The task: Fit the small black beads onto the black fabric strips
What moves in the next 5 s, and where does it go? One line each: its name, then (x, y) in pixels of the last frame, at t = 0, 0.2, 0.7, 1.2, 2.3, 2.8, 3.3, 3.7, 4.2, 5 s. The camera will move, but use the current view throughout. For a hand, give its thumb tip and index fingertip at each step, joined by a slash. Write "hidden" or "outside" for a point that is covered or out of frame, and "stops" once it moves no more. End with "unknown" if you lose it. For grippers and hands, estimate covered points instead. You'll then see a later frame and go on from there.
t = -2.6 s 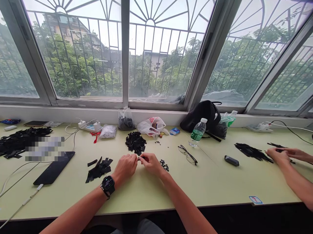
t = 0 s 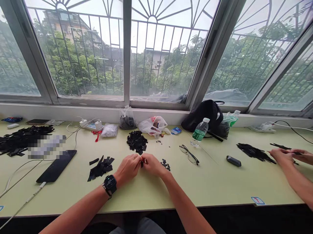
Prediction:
left hand: (140, 161)/(142, 164) (140, 161)/(144, 161) (139, 160)/(142, 160) (136, 164)/(141, 160) (140, 162)/(142, 163) (140, 162)/(146, 158) (140, 159)/(143, 160) (141, 160)/(143, 158) stops
right hand: (145, 163)/(144, 165) (146, 159)/(143, 162) (144, 160)/(145, 164) (144, 163)/(146, 166) (153, 153)/(152, 155) (163, 167)/(162, 169) (160, 168)/(160, 170) (148, 153)/(149, 155) (139, 157)/(141, 156) (140, 158)/(141, 154)

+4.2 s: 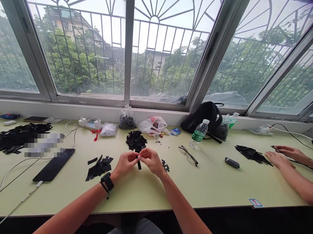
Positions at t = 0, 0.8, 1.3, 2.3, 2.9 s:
black fabric strip: (139, 164) (139, 164) (139, 164) (138, 161) (137, 157)
left hand: (141, 159)/(141, 157) (140, 159)/(142, 156) (140, 158)/(143, 156) (140, 159)/(140, 156) (137, 154)/(137, 151)

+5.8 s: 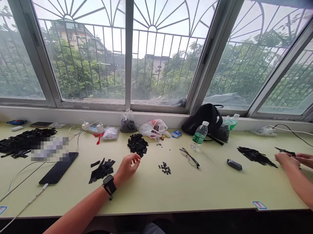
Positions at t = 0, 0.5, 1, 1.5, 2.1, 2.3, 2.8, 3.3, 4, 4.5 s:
black fabric strip: (95, 163) (95, 163) (95, 163) (96, 163) (128, 158) (136, 161) (136, 162) (132, 159) (132, 159) (135, 162)
left hand: (140, 161)/(141, 162) (113, 156)/(115, 155) (93, 164)/(94, 165) (95, 164)/(93, 166) (127, 159)/(127, 160) (137, 164)/(136, 162) (137, 161)/(136, 160) (134, 157)/(133, 157) (134, 156)/(133, 157) (137, 160)/(137, 159)

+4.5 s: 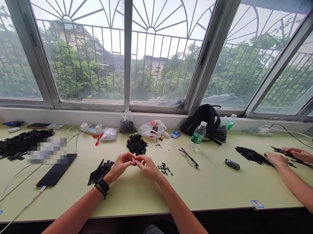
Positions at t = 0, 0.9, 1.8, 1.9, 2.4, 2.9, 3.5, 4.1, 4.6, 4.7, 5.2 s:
black fabric strip: (134, 162) (135, 161) (132, 163) (132, 164) (139, 165) (141, 167) (134, 157) (134, 156) (138, 158) (139, 158) (141, 158)
left hand: (136, 161)/(137, 160) (132, 161)/(131, 158) (136, 165)/(139, 164) (136, 165)/(139, 165) (135, 166)/(137, 167) (136, 168)/(140, 168) (137, 157)/(140, 158) (139, 156)/(138, 154) (142, 159)/(141, 157) stops
right hand: (136, 161)/(134, 161) (140, 161)/(140, 160) (140, 163)/(137, 163) (140, 164)/(136, 164) (149, 148)/(149, 149) (162, 160)/(161, 162) (159, 165)/(158, 165) (153, 158)/(155, 159) (142, 158)/(143, 158) stops

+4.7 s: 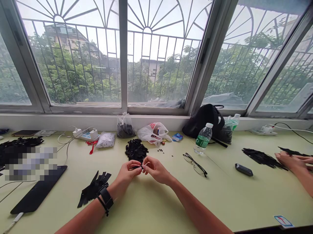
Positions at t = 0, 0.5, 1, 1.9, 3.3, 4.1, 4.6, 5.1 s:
left hand: (143, 169)/(142, 166) (141, 167)/(141, 164) (142, 168)/(142, 166) (145, 170)/(144, 173) (142, 165)/(140, 164) (145, 173)/(147, 172) (101, 172)/(94, 176) (91, 164)/(87, 168)
right hand: (143, 167)/(144, 167) (143, 167)/(144, 167) (142, 168)/(143, 168) (143, 173)/(141, 170) (145, 168)/(145, 167) (146, 162)/(143, 154) (151, 157)/(149, 155) (160, 170)/(161, 171)

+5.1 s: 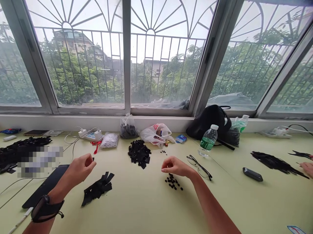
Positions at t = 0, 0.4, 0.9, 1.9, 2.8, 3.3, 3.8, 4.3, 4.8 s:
black fabric strip: (93, 159) (120, 168) (135, 174) (135, 167) (140, 172) (139, 173) (137, 174) stops
left hand: (95, 164)/(91, 168) (126, 164)/(125, 166) (137, 176)/(138, 166) (135, 168)/(136, 165) (138, 170)/(137, 170) (137, 172)/(137, 172) (139, 175)/(141, 175) stops
right hand: (162, 172)/(164, 173) (172, 177)/(171, 175) (172, 179)/(171, 177) (142, 183)/(141, 183) (143, 171)/(143, 170) (142, 172)/(141, 171) (144, 175)/(142, 175) (143, 177)/(141, 175) (144, 178)/(141, 177)

